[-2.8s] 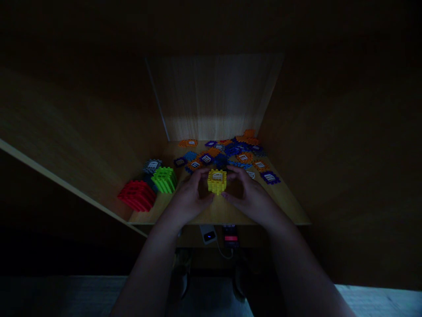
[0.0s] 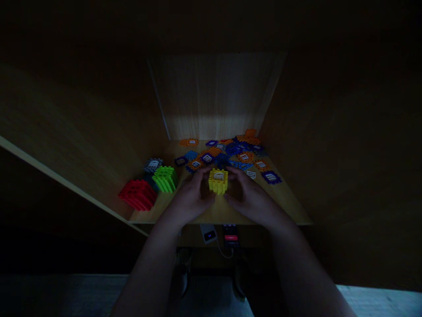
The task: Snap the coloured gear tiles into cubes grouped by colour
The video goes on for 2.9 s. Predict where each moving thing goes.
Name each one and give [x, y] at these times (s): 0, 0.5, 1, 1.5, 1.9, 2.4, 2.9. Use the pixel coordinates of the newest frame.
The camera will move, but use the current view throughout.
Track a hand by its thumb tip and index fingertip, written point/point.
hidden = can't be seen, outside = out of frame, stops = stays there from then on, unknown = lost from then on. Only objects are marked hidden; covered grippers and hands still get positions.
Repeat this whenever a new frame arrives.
left hand: [213, 194]/[213, 169] [213, 194]/[214, 170] [213, 194]/[214, 171] [213, 194]/[214, 170] [213, 194]/[214, 171] [213, 195]/[214, 170] [213, 205]/[212, 170]

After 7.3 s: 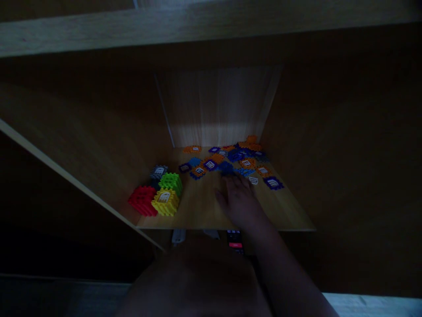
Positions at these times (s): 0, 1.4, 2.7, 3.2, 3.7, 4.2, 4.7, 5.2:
blue square gear tile: [198, 172] [210, 180] [219, 187] [221, 189] stops
left hand: [255, 280]/[254, 280] [218, 198]/[218, 192] [215, 195]/[217, 189] [215, 196]/[217, 194] [214, 197]/[215, 191] stops
right hand: [219, 191]/[224, 179] [226, 189]/[224, 186] [251, 189]/[243, 183] [240, 195]/[239, 187] [241, 195]/[240, 184] [242, 193]/[240, 188] [238, 193]/[239, 190] [239, 187]/[238, 188]

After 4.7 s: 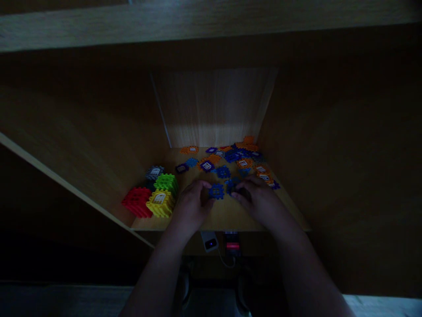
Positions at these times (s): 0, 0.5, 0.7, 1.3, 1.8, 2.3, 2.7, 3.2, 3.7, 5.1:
blue square gear tile: [233, 187] [233, 183] [233, 184] [233, 186] [239, 179] [228, 188] [226, 188] [227, 187] [223, 192] [238, 180]
light blue triangular gear tile: hidden hidden [228, 183] [228, 182] [228, 182] [213, 185] [211, 186] [212, 187] [208, 190] [242, 170]
left hand: [210, 199]/[211, 188] [211, 199]/[211, 188] [211, 199]/[212, 189] [213, 199]/[215, 190] [217, 196]/[211, 182] [217, 190]/[214, 191] [216, 189]/[214, 191] stops
right hand: [235, 193]/[235, 191] [235, 188]/[234, 189] [238, 184]/[237, 189] [235, 190]/[234, 187] [236, 184]/[238, 185] [219, 193]/[217, 188] [221, 191]/[218, 190] [223, 189]/[220, 191] [218, 193]/[218, 198] [235, 179]/[234, 179]

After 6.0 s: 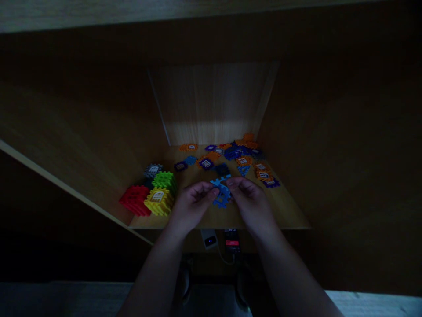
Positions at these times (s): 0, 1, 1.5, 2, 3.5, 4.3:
blue square gear tile: [222, 197] [215, 185] [212, 188] [219, 184] [215, 192] [217, 191]
light blue triangular gear tile: [221, 183] [238, 182] [247, 181] [247, 181] [247, 181] hidden
left hand: [221, 190]/[218, 194] [214, 185]/[210, 178] [218, 193]/[220, 184] [215, 199]/[213, 183] [208, 199]/[213, 193] [207, 200]/[212, 197]
right hand: [228, 180]/[225, 186] [234, 185]/[235, 176] [216, 201]/[213, 193] [225, 192]/[224, 188] [221, 201]/[216, 191] [229, 186]/[225, 176]

